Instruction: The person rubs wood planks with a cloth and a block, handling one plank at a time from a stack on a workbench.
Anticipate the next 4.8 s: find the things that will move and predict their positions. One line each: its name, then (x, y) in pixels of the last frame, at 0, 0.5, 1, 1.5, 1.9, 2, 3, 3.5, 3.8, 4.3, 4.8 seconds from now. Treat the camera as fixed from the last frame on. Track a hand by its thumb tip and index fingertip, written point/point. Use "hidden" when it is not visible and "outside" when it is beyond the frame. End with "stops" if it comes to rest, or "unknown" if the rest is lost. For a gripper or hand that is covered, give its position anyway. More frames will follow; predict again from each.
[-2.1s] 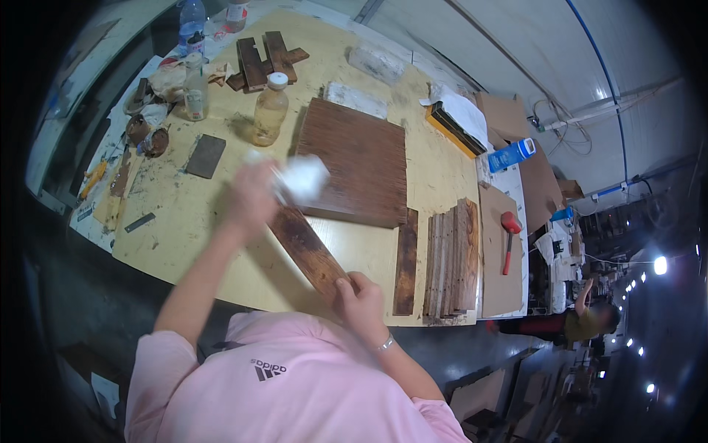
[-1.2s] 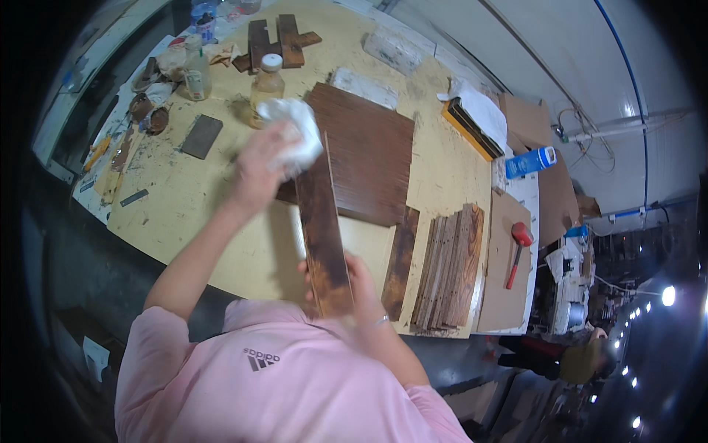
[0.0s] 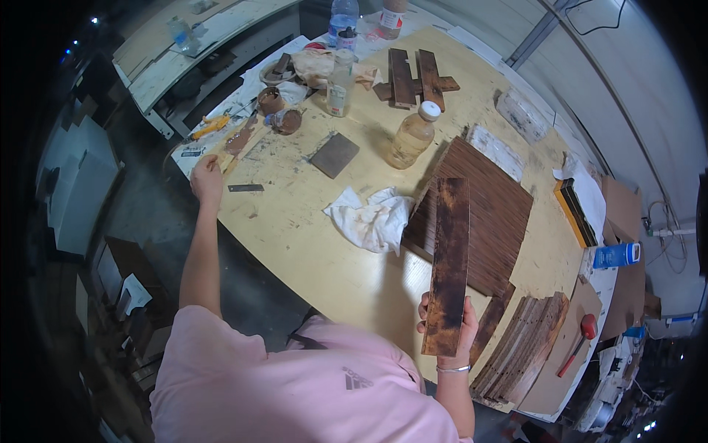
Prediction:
yellow wax block: (225, 164) (230, 148) (467, 349) (479, 302) (468, 241) (462, 217) (490, 332) (446, 238) (455, 266) (516, 311) (495, 328)
dark wood plank: (448, 266) (444, 257) (435, 262) (436, 296) (437, 293) (434, 293) (443, 280) (452, 304) (496, 298) (495, 312) (511, 309)
left hand: (215, 163)/(214, 157) (227, 155)/(223, 149) (438, 343)/(454, 330) (444, 294)/(455, 281) (430, 226)/(435, 208) (426, 213)/(429, 197) (452, 320)/(468, 306) (405, 217)/(420, 209) (419, 253)/(433, 236) (474, 297)/(490, 281) (449, 319)/(471, 304)
right hand: (471, 297)/(437, 285) (464, 286)/(429, 274) (456, 292)/(431, 287) (458, 303)/(425, 293) (459, 313)/(422, 303) (461, 312)/(423, 302) (472, 309)/(442, 303) (481, 323)/(445, 317) (505, 319)/(490, 308) (517, 298)/(511, 286) (532, 296)/(525, 285)

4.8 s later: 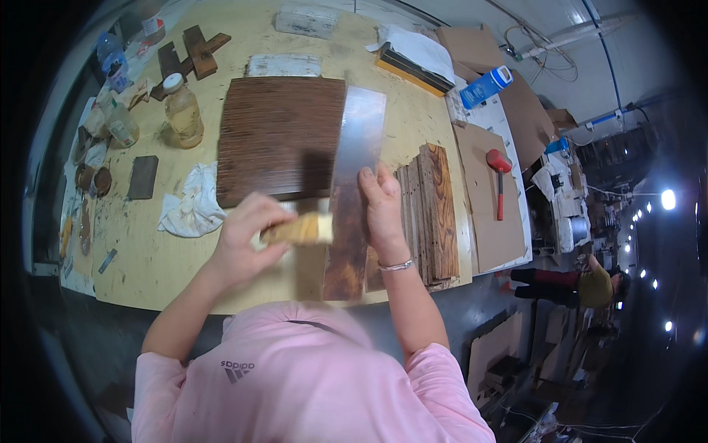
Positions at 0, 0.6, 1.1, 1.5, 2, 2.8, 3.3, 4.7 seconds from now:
white cloth: (191, 205) (191, 205) (191, 205) (191, 205) (191, 205) (191, 205) (191, 205) (197, 116)
yellow wax block: (300, 229) (291, 208) (209, 146) (204, 197) (157, 221) (227, 179) (97, 213) (85, 262)
dark wood plank: (353, 194) (331, 204) (308, 225) (335, 186) (310, 185) (278, 184) (291, 218) (278, 236)
left hand: (286, 246)/(290, 219) (284, 220)/(285, 198) (213, 166)/(207, 149) (213, 204)/(222, 192) (168, 225)/(174, 213) (240, 198)/(231, 178) (111, 220)/(100, 215) (198, 119)/(191, 108)
right hand: (364, 166)/(353, 161) (342, 182)/(331, 180) (319, 219)/(309, 208) (354, 209)/(347, 203) (396, 199)/(368, 194) (312, 215)/(309, 183) (332, 240)/(326, 212) (291, 250)/(267, 251)

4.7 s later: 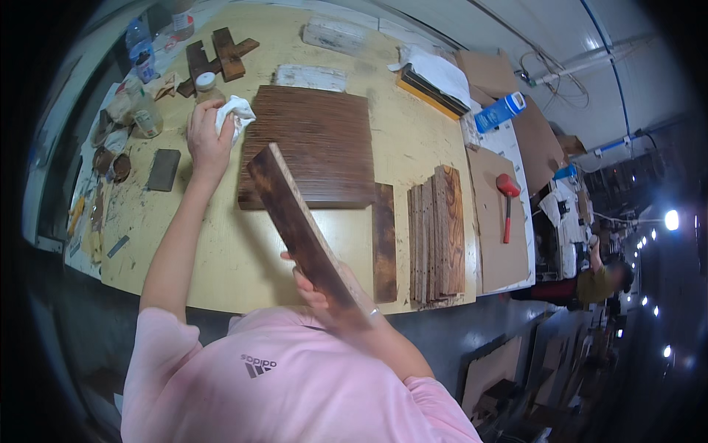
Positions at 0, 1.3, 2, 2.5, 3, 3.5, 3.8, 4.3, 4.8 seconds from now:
white cloth: (234, 115) (256, 210) (246, 219) (246, 183) (230, 144) (354, 198) (288, 221) (232, 158) (220, 213)
dark wood plank: (310, 238) (393, 244) (391, 238) stops
dark wood plank: hidden hidden (313, 211) (296, 236) (290, 231) (344, 169) (363, 191) (303, 229) (268, 228)
left hand: (233, 118)/(227, 106) (253, 201)/(255, 192) (236, 214)/(237, 205) (235, 183)/(234, 165) (221, 155)/(225, 141) (337, 230)/(353, 207) (290, 252)/(300, 233) (227, 151)/(228, 141) (235, 199)/(245, 193)
right hand: (313, 254)/(288, 254) (404, 250)/(403, 244) (336, 219)/(342, 208) (336, 254)/(343, 258) (318, 287)/(325, 255) (359, 202)/(326, 201) (381, 197)/(340, 200) (333, 239)/(296, 252) (305, 232)/(270, 252)

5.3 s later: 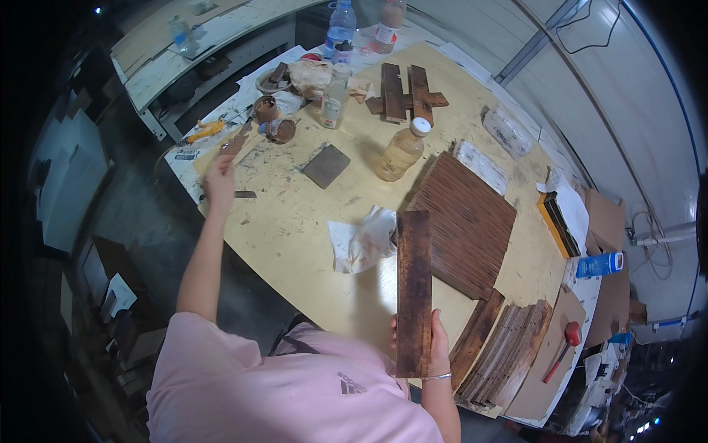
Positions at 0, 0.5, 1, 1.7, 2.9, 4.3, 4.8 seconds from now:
yellow wax block: (257, 170) (295, 171) (459, 336) (424, 187) (438, 357) (392, 252) (446, 331)
dark wood plank: (414, 293) (428, 279) (446, 293) (443, 301) (516, 308) (496, 341) (496, 341)
dark wood plank: hidden hidden hidden hidden hidden (414, 290) (447, 283)
left hand: (236, 165)/(234, 159) (277, 189)/(275, 172) (428, 337)/(445, 324) (400, 191)/(401, 175) (412, 350)/(429, 342) (369, 271)/(373, 248) (417, 326)/(431, 316)
right hand: (440, 309)/(401, 310) (437, 291)/(407, 285) (454, 296)/(431, 292) (448, 317)/(427, 297) (496, 321)/(512, 305) (436, 309)/(437, 313) (450, 308)/(443, 310)

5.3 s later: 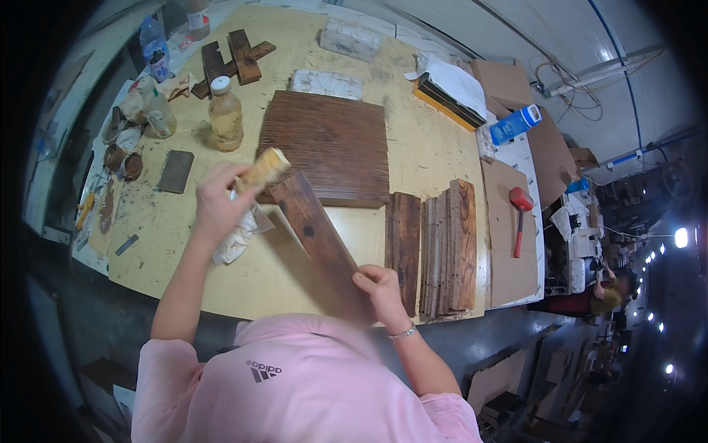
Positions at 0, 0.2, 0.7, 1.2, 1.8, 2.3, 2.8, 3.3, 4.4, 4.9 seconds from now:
yellow wax block: (261, 172) (275, 198) (271, 174) (272, 187) (368, 322) (274, 142) (276, 180) (277, 193) (231, 159) (132, 214)
dark wood plank: (321, 246) (325, 261) (335, 247) (332, 252) (346, 232) (337, 251) (350, 240) (359, 229) (343, 247) (344, 239)
left hand: (258, 194)/(255, 174) (257, 203)/(260, 182) (254, 193)/(255, 170) (256, 202)/(258, 183) (349, 322)/(355, 308) (266, 159)/(264, 147) (267, 195)/(270, 184) (270, 210)/(273, 197) (226, 173)/(219, 159) (134, 223)/(128, 222)
right hand: (353, 276)/(349, 278) (360, 283)/(357, 283) (366, 279)/(358, 281) (368, 279)/(364, 282) (349, 254)/(329, 255) (337, 281)/(324, 297) (349, 271)/(331, 291) (359, 257)/(346, 241) (363, 277)/(345, 255) (362, 267)/(345, 245)

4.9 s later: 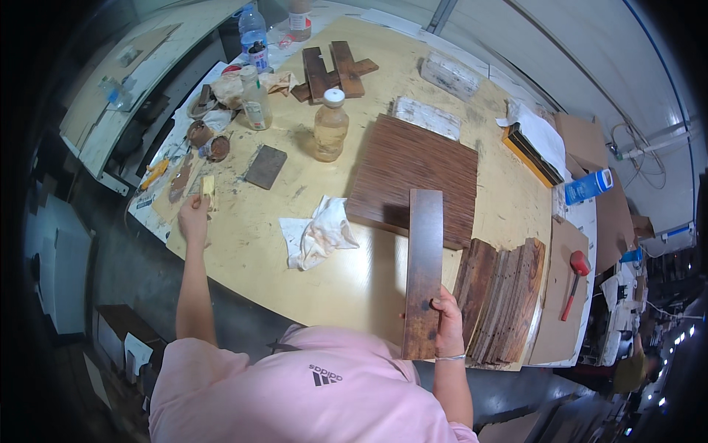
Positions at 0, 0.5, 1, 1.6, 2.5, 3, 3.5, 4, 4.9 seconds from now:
white cloth: (317, 233) (331, 226) (410, 305) (352, 269) stops
dark wood plank: (424, 274) (426, 262) (444, 258) (417, 272) (395, 280) (311, 278) (303, 266) stops
thin metal blade: (193, 218) (193, 218) (193, 218) (193, 218) (193, 218) (220, 237) (247, 280) (276, 219) (319, 291)
left hand: (207, 201)/(201, 198) (314, 230)/(319, 205) (377, 299)/(409, 297) (409, 277)/(409, 275) (215, 220)/(215, 216) (211, 254)/(212, 247) (233, 292)/(240, 275) (264, 231)/(267, 227) (304, 296)/(305, 291)
right hand: (434, 303)/(422, 278) (434, 295)/(423, 268) (444, 292)/(438, 266) (424, 308)/(413, 281) (408, 311)/(400, 287) (326, 288)/(324, 280) (320, 278)/(322, 260) (325, 279)/(323, 263) (333, 278)/(325, 267)

